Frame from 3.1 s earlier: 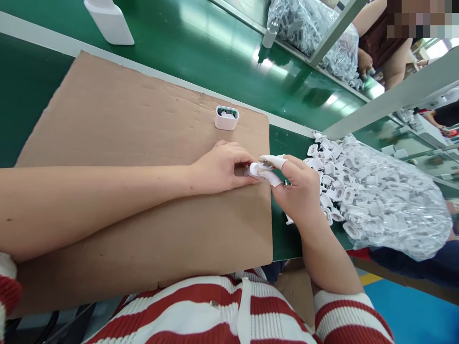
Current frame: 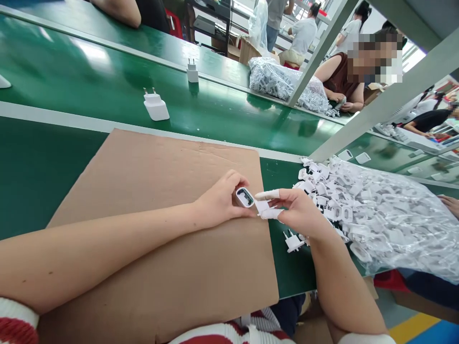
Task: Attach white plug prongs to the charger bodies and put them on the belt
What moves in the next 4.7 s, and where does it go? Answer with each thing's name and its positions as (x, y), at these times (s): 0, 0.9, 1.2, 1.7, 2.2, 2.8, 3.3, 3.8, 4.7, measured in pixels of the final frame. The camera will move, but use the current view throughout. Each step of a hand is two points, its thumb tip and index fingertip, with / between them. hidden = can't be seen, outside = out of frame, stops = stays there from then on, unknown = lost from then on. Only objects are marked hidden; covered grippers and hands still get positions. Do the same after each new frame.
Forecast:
white charger body: (244, 198) (240, 199) (238, 199) (243, 199) (271, 221) (271, 224) (269, 219) (260, 214) (219, 120)
white two-prong plug cap: (263, 205) (246, 196) (245, 196) (248, 196) (297, 234) (295, 233) (287, 224) (275, 215) (218, 109)
left hand: (256, 216)/(248, 189) (252, 206)/(256, 202) (252, 206)/(252, 205) (252, 206)/(253, 204) (252, 206)/(257, 194) (252, 208)/(248, 201) (252, 208)/(250, 200) (252, 207)/(251, 198) (209, 122)/(200, 106)
right hand: (262, 216)/(254, 199) (261, 196)/(249, 188) (261, 196)/(248, 191) (265, 202)/(256, 204) (255, 205)/(254, 189) (285, 231)/(296, 219) (315, 187)/(326, 185) (312, 185)/(322, 185) (286, 177)/(278, 168)

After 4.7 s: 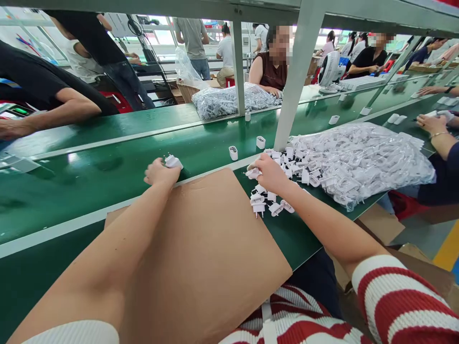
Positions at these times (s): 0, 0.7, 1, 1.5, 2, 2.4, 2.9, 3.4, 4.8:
white charger body: (176, 166) (162, 174) (162, 174) (162, 174) (162, 174) (162, 174) (162, 174) (162, 174) hidden
white two-prong plug cap: (170, 161) (155, 169) (155, 169) (155, 169) (155, 169) (155, 169) (155, 169) (155, 169) hidden
white charger body: (233, 153) (228, 161) (235, 204) (226, 209) (223, 213) (227, 209) (179, 166) (164, 172) (164, 172)
white two-prong plug cap: (252, 173) (252, 172) (248, 185) (229, 205) (227, 208) (232, 202) (172, 161) (157, 165) (157, 165)
white charger body: (260, 142) (260, 142) (260, 142) (260, 142) (260, 142) (260, 142) (260, 142) (198, 167) (230, 206)
white two-prong plug cap: hidden hidden hidden hidden hidden hidden (256, 189) (253, 177) (227, 202)
left hand: (179, 166)/(166, 158) (230, 167)/(230, 164) (240, 210)/(238, 198) (240, 211)/(238, 210) (239, 211)/(239, 210) (240, 209)/(238, 206) (189, 161)/(173, 164) (215, 165)/(202, 155) (241, 209)/(236, 207)
right hand: (257, 175)/(248, 172) (253, 176)/(254, 168) (244, 187)/(246, 175) (237, 202)/(227, 199) (240, 200)/(230, 205) (238, 202)/(227, 189) (270, 189)/(257, 189) (253, 176)/(254, 172) (237, 199)/(226, 198)

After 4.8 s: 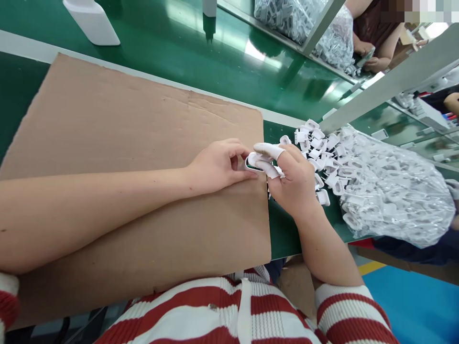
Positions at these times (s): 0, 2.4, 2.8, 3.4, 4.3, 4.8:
white charger body: (252, 164) hidden (126, 39) stops
white two-prong plug cap: (255, 159) hidden hidden outside outside hidden
white charger body: hidden (329, 111) (296, 142) (276, 170) (239, 167) (233, 170)
white two-prong plug cap: hidden (290, 149) (291, 142) (283, 154) (248, 165) (246, 166)
left hand: (260, 175)/(252, 167) (305, 115)/(295, 104) (267, 146)/(256, 133) (263, 178)/(258, 168) (259, 178)/(251, 173) (257, 178)/(250, 174)
right hand: (264, 161)/(252, 150) (298, 155)/(291, 145) (293, 149)/(294, 143) (277, 160)/(278, 147) (260, 164)/(250, 156) (256, 166)/(252, 156)

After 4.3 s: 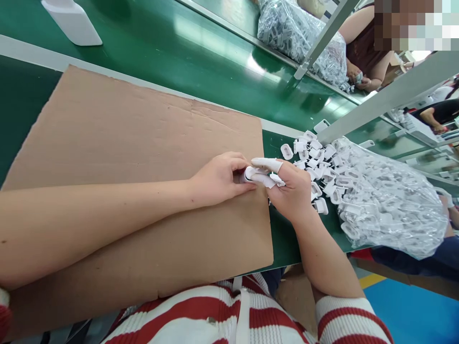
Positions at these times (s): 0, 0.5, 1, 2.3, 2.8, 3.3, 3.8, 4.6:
white charger body: (245, 176) (245, 177) (244, 177) hidden outside stops
white two-prong plug cap: (251, 173) (253, 173) (252, 174) hidden outside stops
white charger body: (321, 126) (321, 126) (321, 126) (321, 126) (304, 110) (266, 181) (251, 176) (239, 179)
white two-prong plug cap: hidden hidden hidden (318, 176) (408, 181) (326, 186) (272, 174) (247, 177)
left hand: (260, 185)/(252, 180) (258, 186)/(251, 181) (259, 185)/(252, 183) (258, 83)/(232, 33) (283, 118)/(279, 100) (252, 197)/(264, 159) (257, 189)/(251, 180) (255, 187)/(249, 185)
right hand: (262, 172)/(252, 164) (257, 174)/(254, 165) (261, 172)/(251, 166) (284, 177)/(285, 168) (311, 162)/(303, 150) (285, 175)/(286, 168) (275, 175)/(261, 160) (264, 175)/(249, 173)

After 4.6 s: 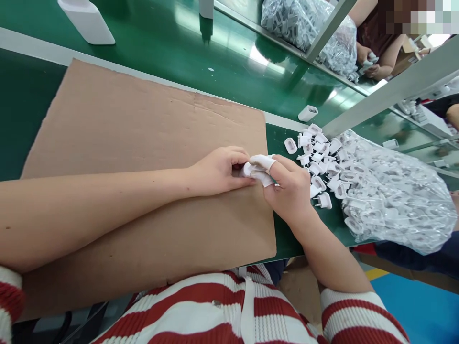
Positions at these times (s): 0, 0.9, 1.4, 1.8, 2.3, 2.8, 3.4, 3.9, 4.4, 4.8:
white charger body: (241, 172) (266, 186) (269, 86) (163, 22) stops
white two-prong plug cap: (249, 169) (300, 191) (272, 73) (200, 5) stops
white charger body: (308, 114) (308, 114) (308, 114) (308, 114) (276, 123) (270, 167) (251, 166) (277, 169) (262, 86) (258, 77)
white two-prong plug cap: hidden hidden (350, 168) (365, 175) hidden (353, 165) (260, 161) (315, 168) (272, 77) (264, 63)
left hand: (257, 181)/(250, 179) (262, 186)/(264, 167) (248, 94)/(242, 87) (262, 89)/(261, 66) (277, 132)/(278, 125) (265, 179)/(261, 165) (263, 177)/(255, 176) (269, 177)/(264, 170) (244, 89)/(236, 81) (238, 79)/(223, 30)
right hand: (266, 168)/(251, 166) (258, 174)/(274, 142) (297, 155)/(291, 149) unknown

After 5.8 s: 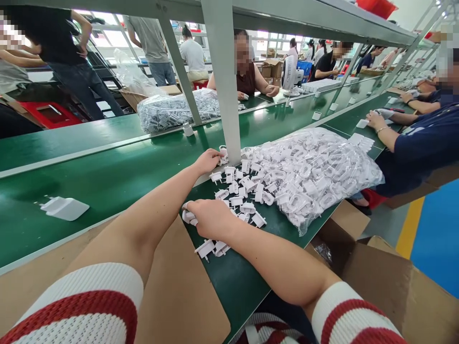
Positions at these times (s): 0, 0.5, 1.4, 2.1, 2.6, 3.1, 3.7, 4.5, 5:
white charger body: (224, 153) (224, 153) (224, 153) (224, 153) (224, 153) (162, 187) (135, 259) (148, 264) (148, 265)
white two-prong plug cap: (189, 216) (187, 220) (184, 228) (182, 234) (180, 238) (178, 228) (168, 229) (143, 253) (141, 259)
left hand: (221, 159)/(224, 158) (218, 167)/(224, 164) (222, 165)/(225, 159) (204, 173)/(204, 165) (201, 173)/(200, 166) (166, 190)/(160, 184) (172, 259)/(146, 239) (152, 272)/(163, 255) (152, 272)/(162, 257)
right hand: (202, 222)/(190, 216) (200, 224)/(189, 221) (198, 234)/(186, 229) (197, 237)/(184, 235) (197, 240)/(184, 241) (194, 229)/(178, 227) (168, 240)/(164, 224) (153, 256)/(132, 246) (151, 256)/(137, 246)

